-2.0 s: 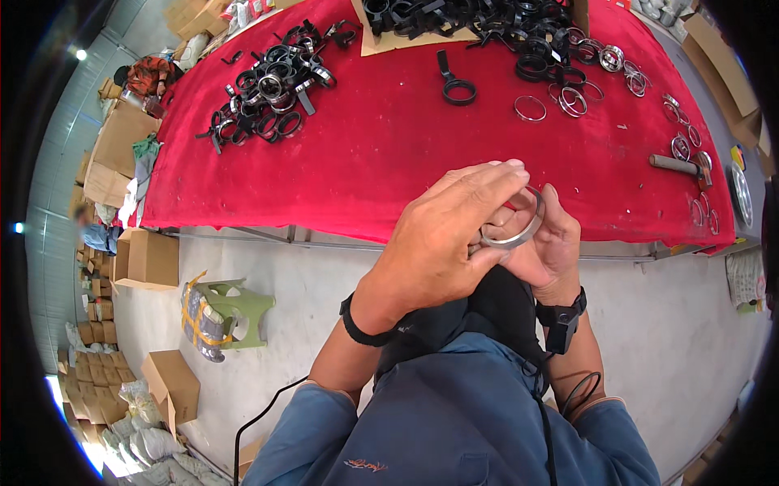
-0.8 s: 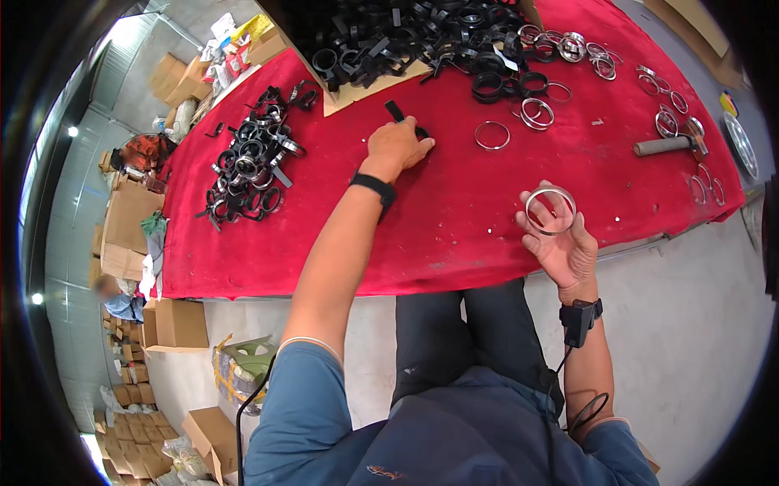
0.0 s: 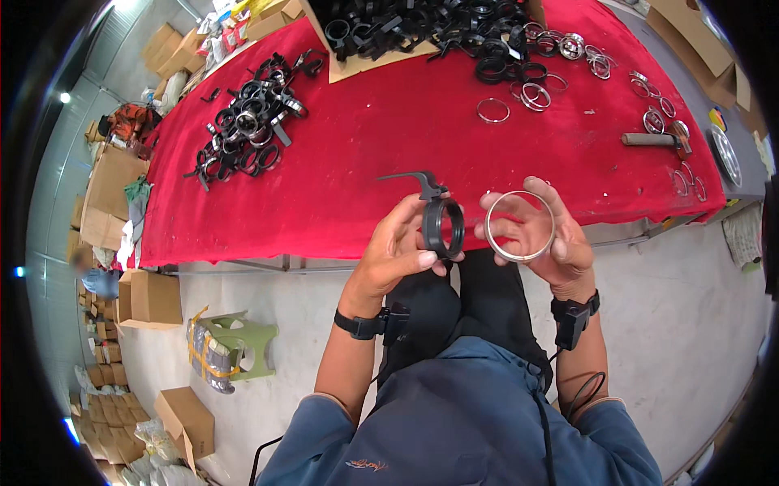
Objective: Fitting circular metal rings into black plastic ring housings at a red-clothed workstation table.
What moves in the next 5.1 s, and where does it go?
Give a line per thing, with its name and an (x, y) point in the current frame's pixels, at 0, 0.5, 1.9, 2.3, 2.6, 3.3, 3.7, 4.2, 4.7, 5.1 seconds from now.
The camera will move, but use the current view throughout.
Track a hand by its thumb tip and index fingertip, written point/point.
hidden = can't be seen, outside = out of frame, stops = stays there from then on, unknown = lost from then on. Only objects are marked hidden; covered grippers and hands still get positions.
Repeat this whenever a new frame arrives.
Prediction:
silver metal ring: (520, 226) (510, 221) (536, 230) (563, 219) (562, 221) (483, 245) (475, 251) (475, 259) (481, 260) (462, 253)
black plastic ring housing: (441, 222) (441, 236) (417, 248) (420, 252) (418, 253) (432, 250) (434, 258) (438, 267) (463, 253) (441, 253)
left hand: (434, 258)/(440, 192) (423, 234)/(443, 205) (420, 264)/(436, 213) (423, 273)/(435, 218) (426, 274)/(437, 220) (460, 276)/(449, 213) (466, 287)/(453, 217) (467, 297)/(460, 224) (456, 273)/(462, 249) (424, 220)/(433, 245)
right hand: (577, 235)/(524, 169) (553, 204)/(511, 179) (578, 231)/(528, 174) (600, 209)/(548, 171) (599, 206)/(527, 187) (483, 280)/(488, 213) (474, 287)/(478, 222) (469, 293)/(476, 236) (515, 211)/(496, 239) (495, 218)/(486, 236)

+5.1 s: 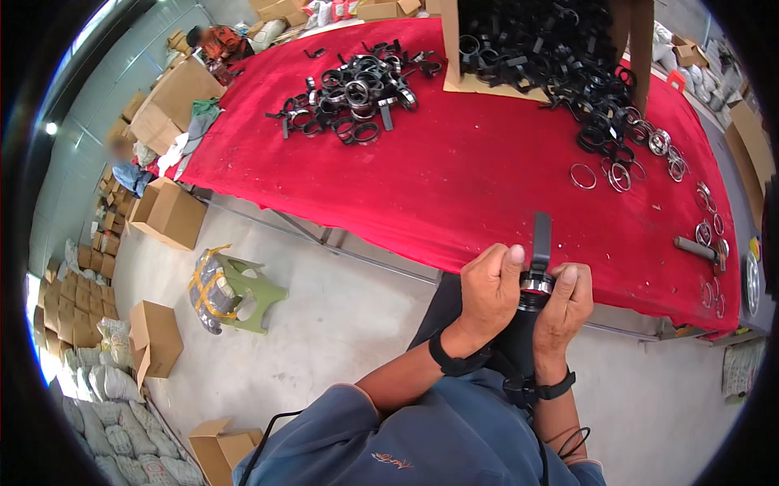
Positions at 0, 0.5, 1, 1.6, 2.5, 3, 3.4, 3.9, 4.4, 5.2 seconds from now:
silver metal ring: (536, 286) (542, 287) (550, 277) (552, 268) hidden hidden hidden hidden hidden hidden
black plastic ring housing: (537, 277) (545, 278) (552, 270) (555, 262) hidden hidden hidden hidden hidden hidden
silver metal ring: (583, 176) (583, 176) (583, 176) (583, 176) (583, 176) (583, 176) (583, 176) (583, 176) (583, 176) (560, 237)
black plastic ring housing: hidden hidden hidden hidden hidden (567, 117) (492, 164) (521, 213) (489, 242) (488, 258)
left hand: (518, 246)/(511, 271) (534, 251)/(520, 271) (542, 241)/(533, 261) (537, 274)/(533, 261) (575, 140)/(579, 124) (565, 105)/(564, 114) (471, 141)/(484, 154) (501, 211)/(513, 193) (483, 243)/(489, 217) (477, 254)/(489, 230)
right hand: (575, 266)/(556, 279) (586, 246)/(563, 278) (594, 238)/(570, 271) (598, 234)/(568, 253) (602, 235)/(594, 257) (610, 238)/(601, 257) (600, 232)/(597, 251) (524, 250)/(526, 238) (577, 179)/(588, 153) (600, 242)/(560, 197)

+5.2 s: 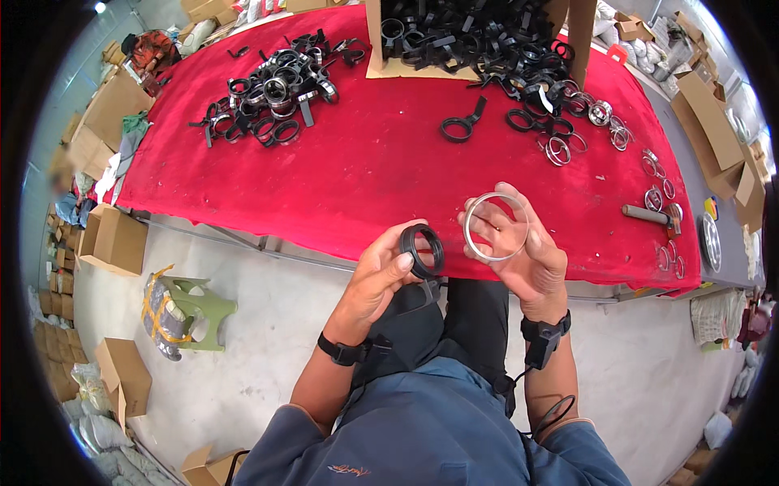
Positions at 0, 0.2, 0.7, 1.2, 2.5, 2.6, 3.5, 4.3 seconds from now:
silver metal ring: (497, 227) (494, 235) (498, 253) (494, 274) (470, 289) (467, 286) hidden (498, 225)
black plastic ring housing: (421, 254) (422, 259) (423, 260) (439, 271) (453, 292) (452, 290) (500, 260) (492, 236)
left hand: (408, 253)/(420, 223) (408, 259)/(421, 226) (411, 260)/(423, 225) (440, 303)/(433, 223) (446, 319)/(465, 257) (447, 319)/(463, 252) (484, 242)/(471, 259) (491, 240)/(488, 226)
right hand: (542, 230)/(493, 183) (535, 244)/(494, 190) (529, 274)/(501, 204) (511, 296)/(493, 234) (458, 315)/(471, 253) (459, 311)/(472, 256) (529, 222)/(508, 251) (542, 185)/(522, 217)

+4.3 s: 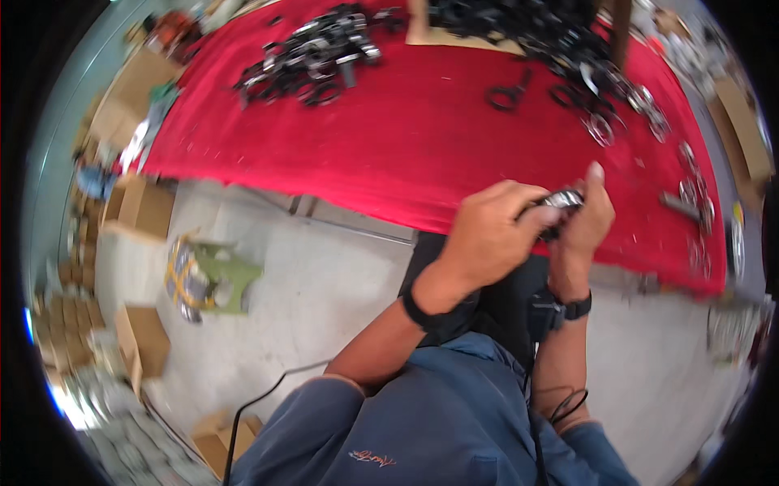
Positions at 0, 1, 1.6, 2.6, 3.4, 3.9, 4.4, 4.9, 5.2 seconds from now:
silver metal ring: (561, 200) (414, 67) hidden hidden hidden hidden hidden hidden hidden
black plastic ring housing: (554, 211) (418, 69) hidden hidden hidden hidden hidden hidden hidden
black plastic ring housing: (506, 96) (506, 96) (506, 96) (503, 164) (511, 166) (536, 156) (536, 156) (514, 159) (553, 193)
silver metal ring: (600, 130) (600, 130) (600, 130) (613, 142) (618, 190) (599, 218) (602, 231) (614, 255) (613, 260)
left hand: (555, 213)/(552, 200) (412, 103)/(407, 80) (504, 126)/(504, 96) (499, 193)/(489, 170) (512, 183)/(498, 149) (563, 248)/(568, 166) (534, 217)/(531, 165) (514, 180)/(484, 153) (527, 214)/(528, 167)
right hand: (604, 169)/(582, 198) (590, 188)/(572, 205) (584, 195)/(577, 214) (601, 152)/(617, 129) (646, 194)/(596, 156) (589, 258)/(597, 171) (603, 259)/(600, 197) (616, 280)/(609, 219) (619, 287)/(608, 218)

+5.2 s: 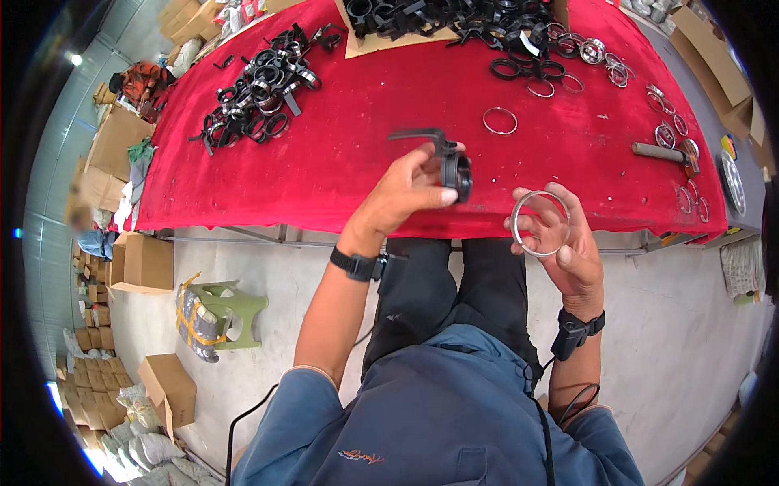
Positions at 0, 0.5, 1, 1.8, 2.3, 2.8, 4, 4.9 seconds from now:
black plastic ring housing: (453, 171) (444, 226) (445, 231) (438, 226) (428, 219) (439, 234) (449, 233) (484, 237)
silver metal ring: (540, 224) (508, 223) (497, 220) (584, 229) (539, 220) (481, 239) (466, 240) (495, 244)
left hand: (453, 198)/(451, 150) (445, 257)/(477, 195) (441, 238)/(487, 213) (430, 265)/(468, 198) (457, 251)/(461, 185) (478, 276)/(477, 196) (461, 267)/(478, 215) (480, 223)/(471, 242)
right hand: (567, 249)/(545, 176) (545, 213)/(513, 179) (524, 241)/(515, 186) (621, 219)/(581, 172) (589, 223)/(540, 176) (485, 281)/(501, 203) (492, 214)/(480, 207) (534, 198)/(513, 223)

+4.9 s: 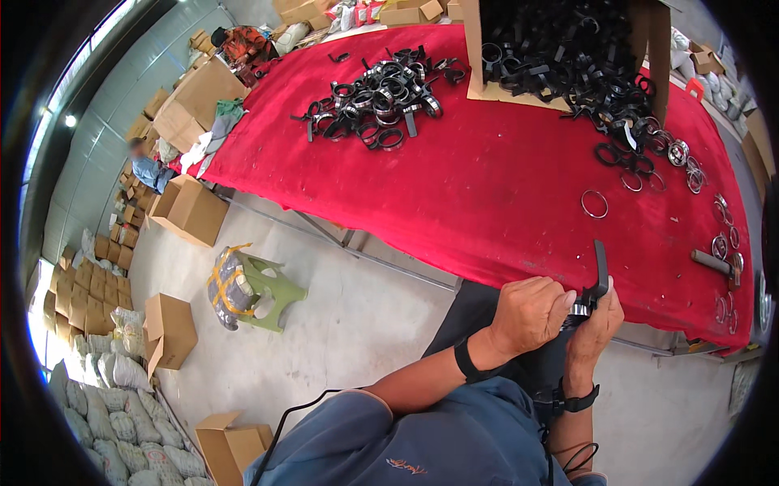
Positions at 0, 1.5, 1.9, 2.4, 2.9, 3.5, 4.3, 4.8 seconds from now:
silver metal ring: (594, 203) (593, 204) (593, 206) (636, 226) (603, 258) (567, 262) (594, 282) (596, 279)
black plastic ring housing: (607, 154) (607, 154) (600, 158) (554, 172) (543, 233) (559, 256) (594, 276) (594, 274)
left hand: (570, 289)/(555, 303) (588, 158)/(586, 130) (591, 167)/(588, 144) (540, 156)/(550, 163) (511, 206)/(551, 214) (551, 280)/(560, 227) (577, 271)/(571, 269) (578, 253)/(563, 276)
right hand: (611, 279)/(587, 296) (575, 220)/(597, 192) (573, 212)/(596, 191) (648, 229)/(625, 206) (613, 273)/(601, 226) (547, 300)/(586, 245) (626, 251)/(602, 279) (633, 250)/(604, 284)

